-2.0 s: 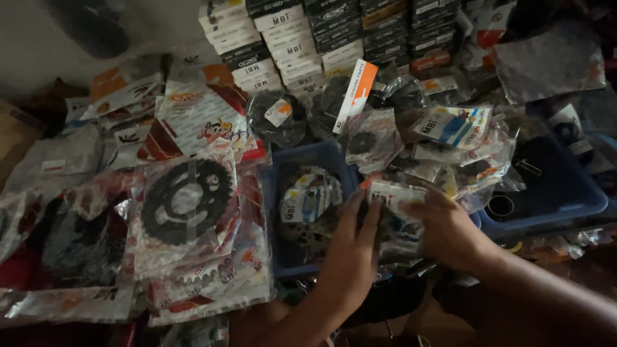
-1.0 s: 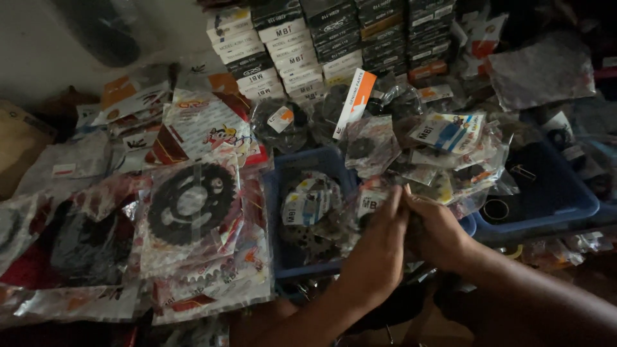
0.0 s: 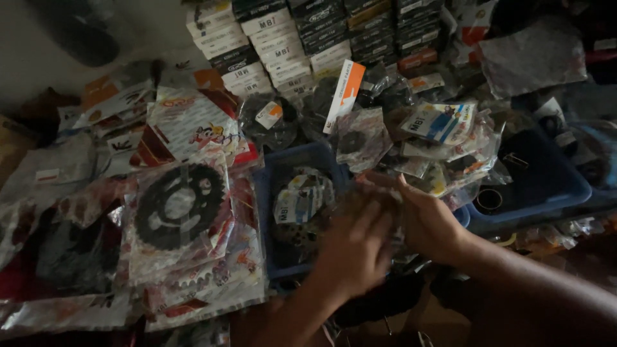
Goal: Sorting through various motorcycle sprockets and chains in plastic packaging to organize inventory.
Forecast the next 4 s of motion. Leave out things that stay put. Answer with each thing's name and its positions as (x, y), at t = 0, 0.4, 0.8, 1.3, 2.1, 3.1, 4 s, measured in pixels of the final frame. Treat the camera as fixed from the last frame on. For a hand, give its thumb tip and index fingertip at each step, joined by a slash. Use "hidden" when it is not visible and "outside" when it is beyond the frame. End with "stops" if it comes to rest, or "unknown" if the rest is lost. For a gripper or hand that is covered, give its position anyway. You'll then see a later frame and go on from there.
small sprocket packet with white MBI label: (376, 204) (374, 208) (362, 199) (365, 194) (348, 198) (293, 193) (293, 193)
dirty gray wiping rag: hidden hidden (337, 202) hidden hidden (338, 211) (320, 205)
left hand: (381, 239)/(388, 205) (362, 238)/(371, 209) (343, 207)/(338, 185) (375, 234)/(389, 208) (376, 238)/(389, 202) (331, 222)/(338, 197) (338, 208)/(338, 190)
right hand: (401, 175)/(367, 176) (399, 177)/(364, 190) (378, 215)/(375, 215) (391, 234)/(388, 226) (387, 218)/(372, 203) (361, 255)/(347, 221) (379, 218)/(363, 194)

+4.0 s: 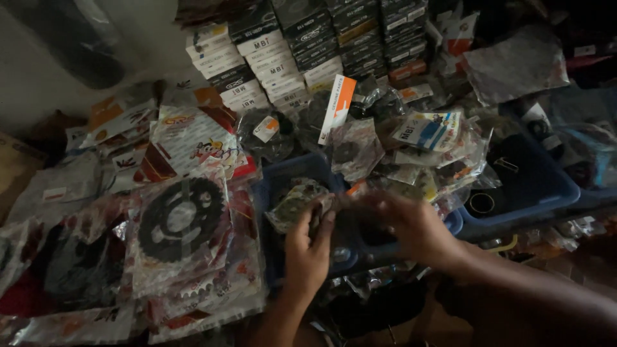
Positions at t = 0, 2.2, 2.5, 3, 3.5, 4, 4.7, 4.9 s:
brownish sprocket in clear bag: hidden hidden hidden (368, 206) (380, 216) (366, 207) (370, 208) (347, 205)
right hand: (375, 224)/(359, 202) (379, 227)/(369, 213) (375, 226)/(367, 214) (386, 230)/(385, 227) (395, 233)/(382, 216) (397, 228)/(387, 203) (390, 240)/(378, 226) (396, 239)/(385, 226)

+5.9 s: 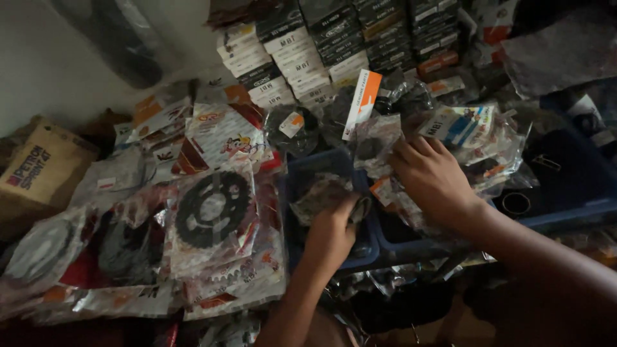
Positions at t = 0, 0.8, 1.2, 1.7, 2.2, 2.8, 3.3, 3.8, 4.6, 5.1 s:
small dark sprocket in pinkish clear bag: hidden (377, 179) (351, 200) (370, 209) (402, 213) (392, 211) (418, 210) (371, 197) (391, 188) (332, 194)
dirty gray wiping rag: (358, 210) (354, 214) (363, 230) (380, 251) (381, 222) (382, 189) (359, 200) (336, 212) hidden hidden
left hand: (348, 224)/(357, 192) (361, 212)/(358, 195) (375, 233)/(374, 220) (390, 255)/(392, 247) (393, 204)/(389, 172) (386, 197)/(373, 166) (413, 239)/(411, 197) (359, 211)/(353, 201) (404, 223)/(405, 193) (346, 227)/(342, 210)
right hand: (406, 179)/(390, 157) (407, 220)/(403, 204) (405, 222)/(400, 197) (391, 235)/(372, 202) (415, 191)/(398, 199) (406, 199)/(384, 215) (432, 191)/(405, 196) (404, 226)/(383, 192) (422, 218)/(404, 202) (408, 193)/(395, 168)

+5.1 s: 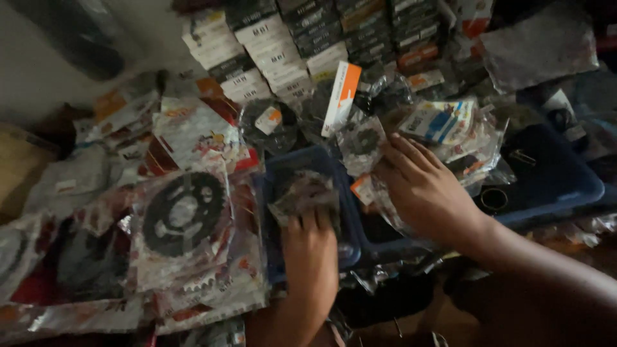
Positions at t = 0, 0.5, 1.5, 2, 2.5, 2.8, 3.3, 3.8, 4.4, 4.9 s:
small dark sprocket in pinkish clear bag: (308, 196) (310, 211) (310, 211) (310, 211) (310, 211) (310, 211) (310, 211) (310, 211) (310, 211) hidden
small black sprocket in square clear bag: (362, 143) (363, 153) (378, 185) (376, 190) (374, 191) (367, 195) (362, 210) (360, 198) (376, 208) (317, 174)
dirty gray wiping rag: hidden (343, 223) hidden hidden hidden hidden (323, 202) hidden hidden hidden
left hand: (327, 227)/(322, 210) (332, 237)/(334, 203) (359, 225)/(366, 179) (368, 232)/(386, 207) (369, 244)/(379, 196) (361, 231)/(373, 202) (339, 203)/(331, 189) (378, 239)/(404, 207) (374, 231)/(370, 188) (312, 210)/(318, 175)
right hand: (391, 190)/(376, 164) (374, 210)/(355, 158) (387, 226)/(380, 215) (396, 216)/(372, 194) (395, 227)/(386, 215) (401, 212)/(365, 191) (379, 217)/(364, 197) (389, 215)/(378, 197) (389, 216)/(381, 204) (419, 206)/(400, 177)

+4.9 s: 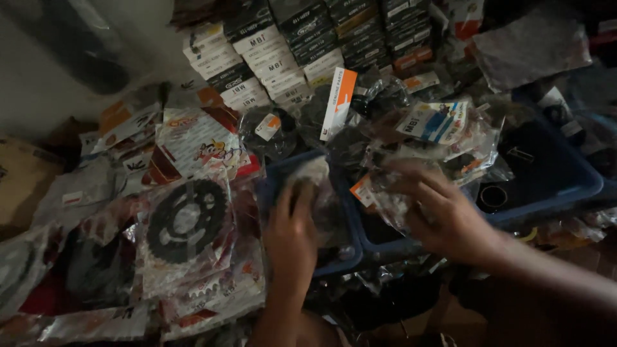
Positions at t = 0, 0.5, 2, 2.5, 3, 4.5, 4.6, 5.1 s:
small black sprocket in square clear bag: (310, 181) (308, 198) (308, 198) (308, 198) (308, 198) (308, 198) (308, 198) hidden
sprocket packet with blue and white MBI card: (432, 122) (432, 122) (383, 197) (372, 196) (385, 216) (375, 184) (375, 189) (310, 194)
left hand: (307, 216)/(311, 181) (313, 235)/(321, 194) (347, 205)/(341, 177) (392, 228)/(390, 199) (364, 228)/(366, 188) (356, 231)/(365, 203) (350, 232)/(360, 202) (312, 225)/(312, 196)
right hand: (409, 207)/(388, 179) (410, 184)/(421, 139) (393, 193)/(388, 186) (407, 173)/(380, 195) (386, 247)/(388, 210) (402, 211)/(391, 210) (401, 208)/(392, 210) (404, 209)/(388, 201)

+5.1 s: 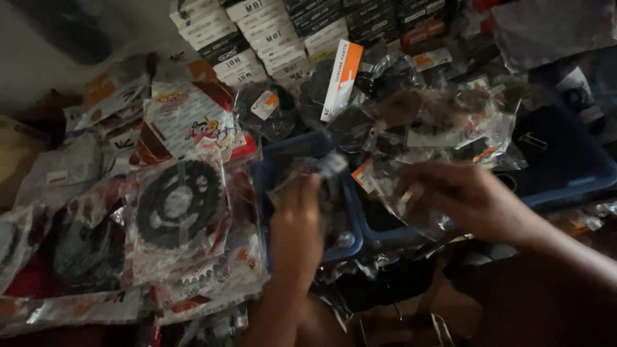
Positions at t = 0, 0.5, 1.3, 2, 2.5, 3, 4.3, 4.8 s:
sprocket packet with blue and white MBI card: (313, 172) (301, 168) (298, 174) stops
sprocket in crinkled reddish clear bag: (463, 108) (455, 103) (389, 173) (384, 200) (399, 194) (379, 211) (326, 223) hidden
sprocket packet with orange and white card: hidden hidden (448, 123) (448, 123) (448, 123) (448, 123) (448, 123) (464, 141)
dirty gray wiping rag: hidden hidden (340, 191) (369, 206) (389, 217) (350, 212) hidden (339, 208)
left hand: (315, 205)/(316, 174) (306, 206)/(315, 172) (341, 186)/(329, 153) (360, 188)/(355, 151) (385, 225)/(388, 184) (360, 204)/(343, 181) (304, 226)/(295, 196) (327, 227)/(335, 183)
right hand: (417, 191)/(400, 181) (459, 129)/(462, 95) (422, 185)/(410, 166) (391, 219)/(389, 211) (428, 159)/(383, 165) (398, 228)/(387, 218) (457, 158)/(451, 119) (498, 117)/(487, 129)

